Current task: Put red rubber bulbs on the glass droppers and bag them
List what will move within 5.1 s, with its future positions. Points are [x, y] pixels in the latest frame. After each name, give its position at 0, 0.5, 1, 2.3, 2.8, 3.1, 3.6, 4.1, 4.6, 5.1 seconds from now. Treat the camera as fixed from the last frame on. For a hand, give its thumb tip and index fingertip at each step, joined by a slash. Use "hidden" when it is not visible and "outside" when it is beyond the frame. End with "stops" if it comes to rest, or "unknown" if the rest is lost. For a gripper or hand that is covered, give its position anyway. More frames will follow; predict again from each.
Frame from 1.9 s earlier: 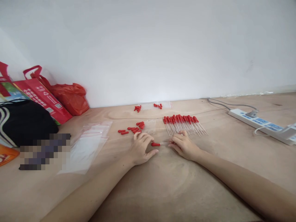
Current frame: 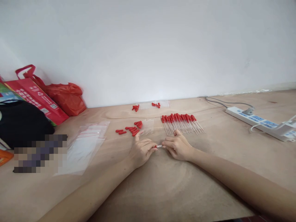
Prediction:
red rubber bulb: [154, 147] [154, 147] [159, 127] hidden hidden hidden hidden hidden hidden hidden
glass dropper tube: [161, 146] [159, 146] [165, 130] hidden hidden hidden hidden hidden hidden hidden
red rubber bulb: hidden hidden hidden [132, 130] [135, 129] [150, 146] [151, 144] [151, 144] [152, 148] [151, 148]
glass dropper tube: hidden hidden hidden [152, 126] [151, 123] [161, 130] [161, 141] [160, 143] [159, 146] [158, 148]
left hand: [157, 147]/[157, 148] [157, 147]/[157, 149] [152, 145]/[153, 135] [137, 129]/[135, 129] [140, 126]/[138, 128] [148, 147]/[147, 146] [152, 145]/[153, 145] [152, 145]/[154, 145] [154, 148]/[155, 150] [154, 149]/[154, 150]
right hand: [164, 145]/[163, 148] [164, 146]/[160, 149] [167, 134]/[165, 133] [153, 125]/[155, 126] [152, 124]/[155, 126] [166, 133]/[164, 133] [167, 142]/[164, 142] [165, 144]/[163, 145] [167, 144]/[161, 146] [162, 147]/[162, 149]

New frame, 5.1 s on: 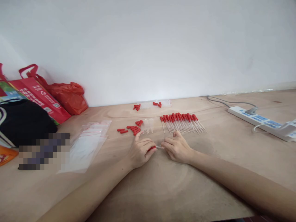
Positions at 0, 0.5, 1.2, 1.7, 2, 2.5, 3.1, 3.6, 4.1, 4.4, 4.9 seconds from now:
red rubber bulb: [153, 147] [153, 147] [163, 116] [163, 117] hidden hidden hidden hidden hidden hidden hidden
glass dropper tube: [160, 147] [159, 147] [166, 124] hidden hidden hidden hidden hidden hidden hidden hidden
red rubber bulb: hidden hidden hidden hidden hidden [135, 132] [150, 143] [151, 141] [153, 140] [153, 141] [153, 146]
glass dropper tube: hidden hidden hidden hidden hidden [151, 124] [163, 138] [161, 140] [161, 140] [160, 141] [160, 145]
left hand: [156, 148]/[156, 150] [156, 147]/[156, 148] [154, 154]/[157, 145] [154, 154]/[158, 145] [144, 140]/[145, 139] [136, 134]/[135, 133] [149, 145]/[150, 142] [152, 142]/[154, 142] [152, 142]/[156, 141] [153, 142]/[155, 144] [155, 146]/[156, 148]
right hand: [164, 146]/[164, 149] [161, 147]/[163, 149] [165, 122]/[166, 121] [163, 122]/[164, 122] [154, 123]/[157, 126] [152, 124]/[155, 125] [167, 139]/[167, 140] [167, 143]/[162, 141] [167, 142]/[162, 141] [166, 144]/[160, 141] [167, 144]/[161, 144]

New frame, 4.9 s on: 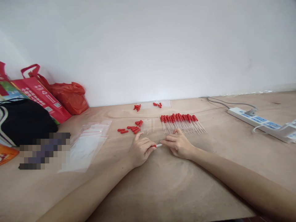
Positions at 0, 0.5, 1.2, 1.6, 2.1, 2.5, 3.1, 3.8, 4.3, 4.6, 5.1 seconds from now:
red rubber bulb: [154, 146] [152, 147] [172, 114] [173, 116] hidden hidden hidden hidden hidden hidden hidden
glass dropper tube: [160, 145] [159, 146] [177, 119] hidden hidden hidden hidden hidden hidden hidden hidden
red rubber bulb: hidden hidden hidden hidden [136, 131] [135, 130] [152, 145] [154, 143] [155, 144] [154, 147] [153, 149]
glass dropper tube: hidden hidden hidden hidden [154, 126] [153, 123] [167, 138] [163, 143] [162, 143] [161, 146] [160, 147]
left hand: [155, 146]/[156, 148] [155, 147]/[156, 149] [151, 145]/[154, 139] [151, 145]/[154, 141] [139, 134]/[139, 132] [136, 132]/[135, 132] [151, 145]/[153, 143] [155, 144]/[156, 145] [155, 145]/[157, 146] [156, 148]/[157, 149] [157, 149]/[156, 150]
right hand: [167, 144]/[161, 145] [162, 146]/[160, 147] [176, 120]/[174, 117] [173, 121]/[172, 120] [157, 123]/[159, 124] [154, 124]/[156, 125] [173, 140]/[168, 137] [168, 144]/[165, 145] [168, 144]/[165, 144] [169, 145]/[164, 146] [167, 147]/[163, 149]

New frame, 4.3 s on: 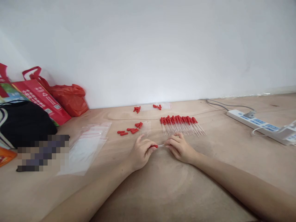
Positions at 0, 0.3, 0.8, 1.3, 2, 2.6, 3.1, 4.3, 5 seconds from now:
red rubber bulb: [154, 146] [154, 150] [153, 151] [154, 139] [158, 121] stops
glass dropper tube: [162, 146] [161, 148] [160, 150] [163, 141] hidden hidden hidden [161, 130] [161, 130]
red rubber bulb: hidden hidden hidden hidden hidden [139, 124] [136, 124] [151, 145] [152, 149]
glass dropper tube: hidden hidden hidden hidden hidden [149, 127] [148, 128] [160, 144] [159, 147]
left hand: [155, 147]/[157, 148] [156, 150]/[157, 152] [157, 151]/[156, 153] [151, 144]/[150, 140] [142, 139]/[141, 140] [142, 125]/[141, 123] [139, 123]/[138, 124] [151, 146]/[153, 146] [153, 149]/[155, 151]
right hand: [168, 146]/[165, 147] [169, 147]/[164, 148] [167, 149]/[163, 151] [166, 142]/[163, 142] [159, 127]/[159, 125] [148, 126]/[152, 126] [147, 128]/[151, 128] [167, 145]/[164, 145] [165, 146]/[161, 147]

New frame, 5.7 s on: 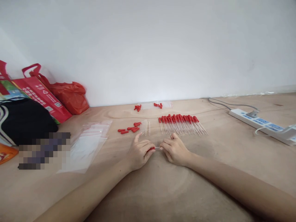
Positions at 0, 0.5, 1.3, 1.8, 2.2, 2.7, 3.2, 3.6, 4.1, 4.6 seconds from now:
red rubber bulb: [152, 149] [157, 128] hidden hidden hidden hidden hidden hidden hidden hidden
glass dropper tube: [159, 148] [163, 133] hidden hidden hidden hidden hidden hidden hidden hidden
red rubber bulb: hidden hidden hidden [132, 130] [145, 141] [151, 145] [152, 144] [153, 147] [153, 150] [153, 152]
glass dropper tube: hidden hidden hidden [148, 128] [156, 127] [162, 142] [162, 144] [161, 145] [161, 149] [161, 151]
left hand: [154, 149]/[155, 151] [147, 142]/[147, 136] [140, 137]/[140, 137] [134, 131]/[134, 131] [144, 141]/[144, 141] [152, 145]/[153, 144] [152, 144]/[156, 144] [154, 146]/[155, 148] [155, 150]/[155, 151] [157, 152]/[156, 153]
right hand: [162, 147]/[162, 150] [165, 136]/[165, 138] [157, 124]/[159, 124] [150, 127]/[151, 128] [160, 129]/[161, 131] [169, 143]/[165, 143] [168, 144]/[165, 145] [167, 146]/[163, 146] [167, 147]/[164, 149] [165, 150]/[164, 153]

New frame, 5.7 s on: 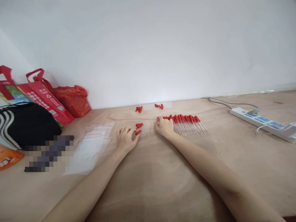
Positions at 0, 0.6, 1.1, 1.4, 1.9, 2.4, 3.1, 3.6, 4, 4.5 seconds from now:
red rubber bulb: hidden [136, 130] [138, 133] [152, 144] [154, 143] [156, 143] [157, 149] [156, 149] [156, 149] [160, 121]
glass dropper tube: hidden [148, 129] [149, 125] [165, 139] [165, 143] [164, 144] [163, 148] [163, 148] [162, 149] [164, 127]
left hand: [138, 135]/[137, 132] [134, 133]/[135, 132] [138, 135]/[139, 132] [150, 145]/[153, 144] [153, 144]/[155, 143] [155, 144]/[157, 145] [158, 149]/[159, 152] [159, 149]/[158, 152] [159, 150]/[158, 151] [136, 132]/[135, 128]
right hand: [159, 124]/[160, 121] [148, 127]/[151, 128] [152, 127]/[154, 127] [170, 140]/[168, 140] [170, 145]/[166, 144] [169, 145]/[165, 145] [169, 147]/[164, 148] [168, 148]/[165, 150] [164, 148]/[165, 151] [165, 128]/[163, 124]

